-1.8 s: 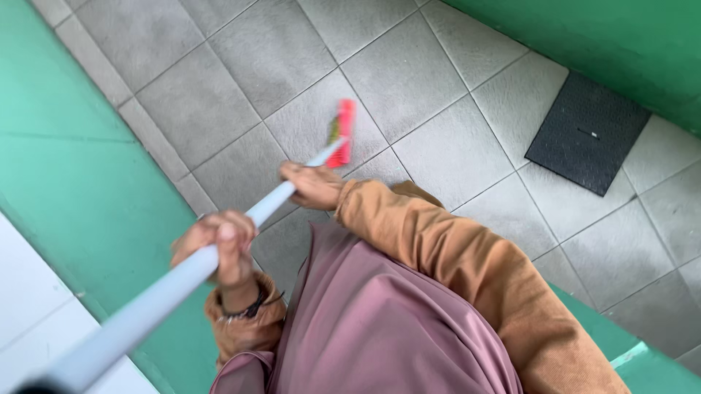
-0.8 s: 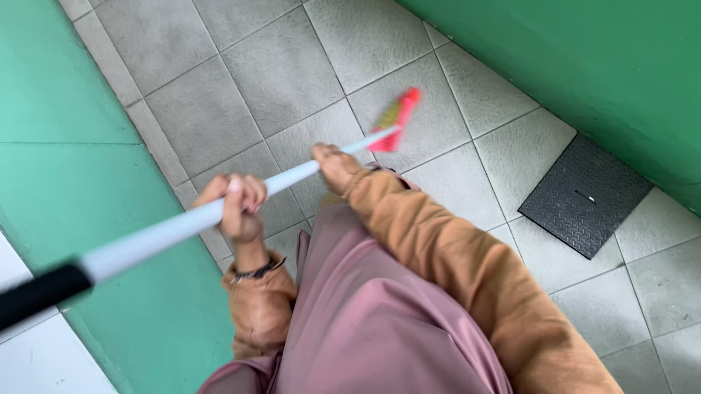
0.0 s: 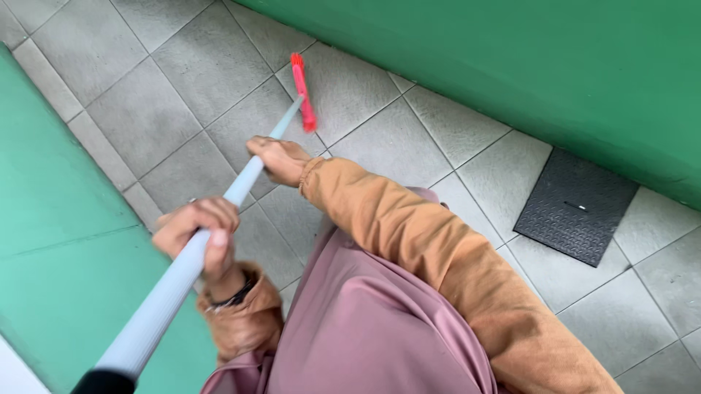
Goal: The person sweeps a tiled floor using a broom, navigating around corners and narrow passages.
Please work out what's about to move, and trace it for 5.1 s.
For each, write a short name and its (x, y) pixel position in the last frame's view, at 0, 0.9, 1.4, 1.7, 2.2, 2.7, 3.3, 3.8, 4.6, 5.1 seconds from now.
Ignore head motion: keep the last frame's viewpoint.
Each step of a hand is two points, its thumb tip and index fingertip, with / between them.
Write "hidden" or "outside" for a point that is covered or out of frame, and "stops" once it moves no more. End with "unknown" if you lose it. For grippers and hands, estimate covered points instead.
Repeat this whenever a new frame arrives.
broom with pale blue handle and red head: (248, 176) (155, 87) (168, 86) (101, 29) outside outside outside outside outside outside
left hand: (221, 227)/(221, 231) (81, 72)/(88, 109) (18, 97)/(64, 108) outside/(30, 48) outside outside outside outside outside outside
right hand: (267, 163)/(252, 155) (204, 93)/(189, 80) (234, 99)/(217, 91) (160, 53)/(139, 44) (184, 20)/(167, 5) (170, 19)/(149, 4) outside outside outside outside

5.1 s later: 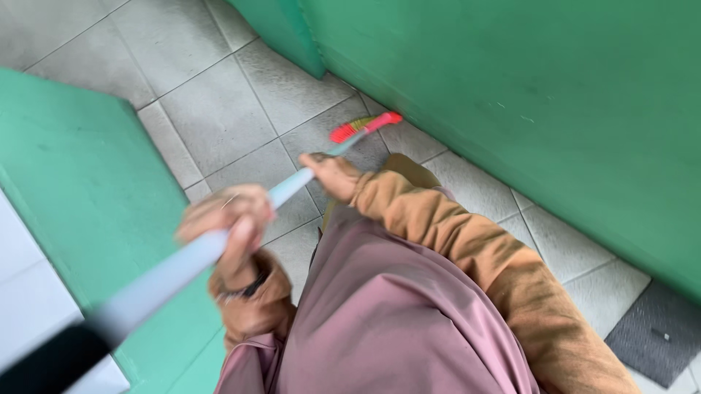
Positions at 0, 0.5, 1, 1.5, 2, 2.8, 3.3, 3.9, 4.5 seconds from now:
broom with pale blue handle and red head: (292, 185) (351, 209) (381, 295) (471, 296) outside outside (361, 387) (382, 391) outside
left hand: (247, 214)/(253, 230) (357, 243)/(334, 256) outside (483, 343)/(462, 349) outside outside outside outside outside
right hand: (315, 179)/(304, 169) (349, 197)/(344, 189) (369, 245)/(366, 253) (468, 266)/(462, 266) (392, 364)/(404, 355) (315, 355)/(324, 353) (368, 333)/(367, 330) (382, 344)/(381, 343) (392, 389)/(392, 386)

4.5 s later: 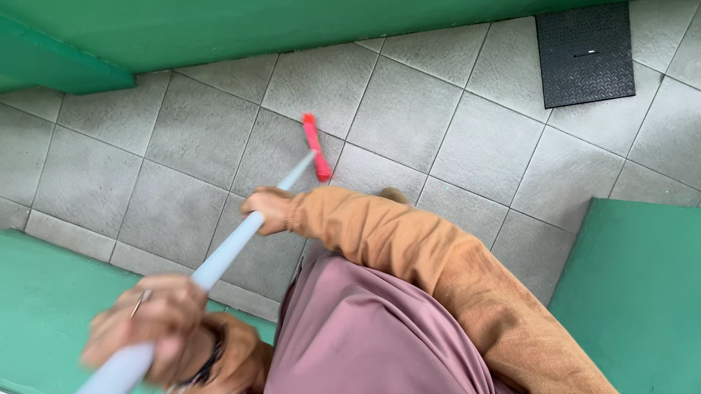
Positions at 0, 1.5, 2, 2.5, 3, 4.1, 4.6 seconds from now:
broom with pale blue handle and red head: (243, 233) (347, 183) (353, 127) (265, 85) (292, 67) outside outside
left hand: (174, 313)/(168, 328) (376, 237)/(357, 268) (314, 115)/(308, 135) (239, 46)/(228, 84) (190, 10)/(185, 47) outside outside
right hand: (262, 224)/(259, 222) (314, 170)/(327, 169) (352, 131)/(355, 130) (261, 103)/(268, 102) (312, 94)/(306, 87) (330, 9)/(339, 9) (423, 14)/(421, 7)

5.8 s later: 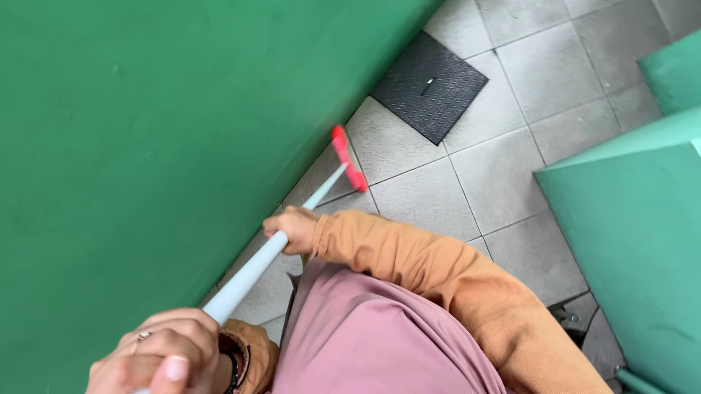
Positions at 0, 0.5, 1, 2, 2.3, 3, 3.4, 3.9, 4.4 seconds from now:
broom with pale blue handle and red head: (266, 253) (317, 183) (310, 220) (347, 320) (350, 305) (366, 319) (364, 260) (341, 249) (358, 210)
left hand: (194, 333)/(180, 353) (278, 187)/(256, 201) (296, 210)/(263, 215) (324, 374)/(298, 363) (370, 353)/(343, 341) (383, 311)/(363, 284) (368, 272)/(346, 251) (334, 228)/(314, 201) (318, 232)/(292, 201)
right hand: (280, 239)/(280, 235) (333, 176)/(336, 177) (315, 205)/(323, 218) (355, 293)/(356, 290) (335, 282)/(345, 280) (353, 323)/(358, 326) (360, 256)/(375, 259) (335, 257)/(354, 256) (366, 212)/(380, 209)

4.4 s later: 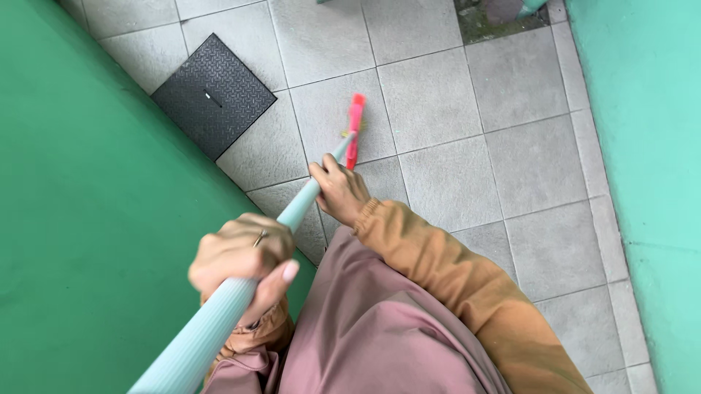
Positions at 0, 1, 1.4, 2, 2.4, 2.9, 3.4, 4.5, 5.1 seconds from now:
broom with pale blue handle and red head: (302, 200) (330, 129) (328, 126) (329, 156) (335, 140) (343, 104) (255, 56) (202, 46) outside
left hand: (296, 256)/(259, 279) (335, 151)/(293, 183) (361, 135)/(332, 139) (342, 142)/(321, 175) (366, 134)/(352, 175) (323, 70)/(314, 109) (163, 2)/(158, 51) outside/(162, 26) outside
right hand: (318, 187)/(316, 173) (335, 140)/(336, 129) (331, 142)/(321, 133) (330, 163)/(324, 150) (336, 141)/(333, 134) (354, 121)/(348, 108) (290, 87)/(285, 73) (233, 73)/(219, 63) (290, 36)/(280, 32)

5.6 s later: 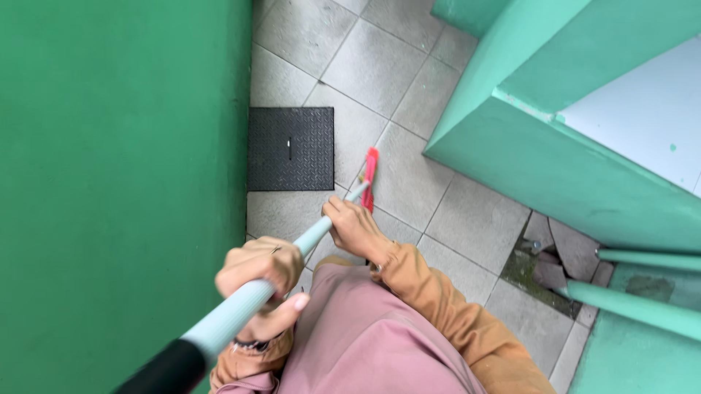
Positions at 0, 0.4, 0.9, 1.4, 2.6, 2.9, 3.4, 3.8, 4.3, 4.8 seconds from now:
broom with pale blue handle and red head: (314, 233) (314, 241) (299, 321) (362, 389) outside outside outside outside outside outside
left hand: (306, 289)/(270, 294) (302, 267)/(280, 282) (225, 369)/(200, 363) outside outside outside outside outside outside outside
right hand: (332, 223)/(329, 218) (328, 237)/(326, 229) (326, 305)/(330, 297) (368, 372)/(374, 364) outside outside outside outside outside outside

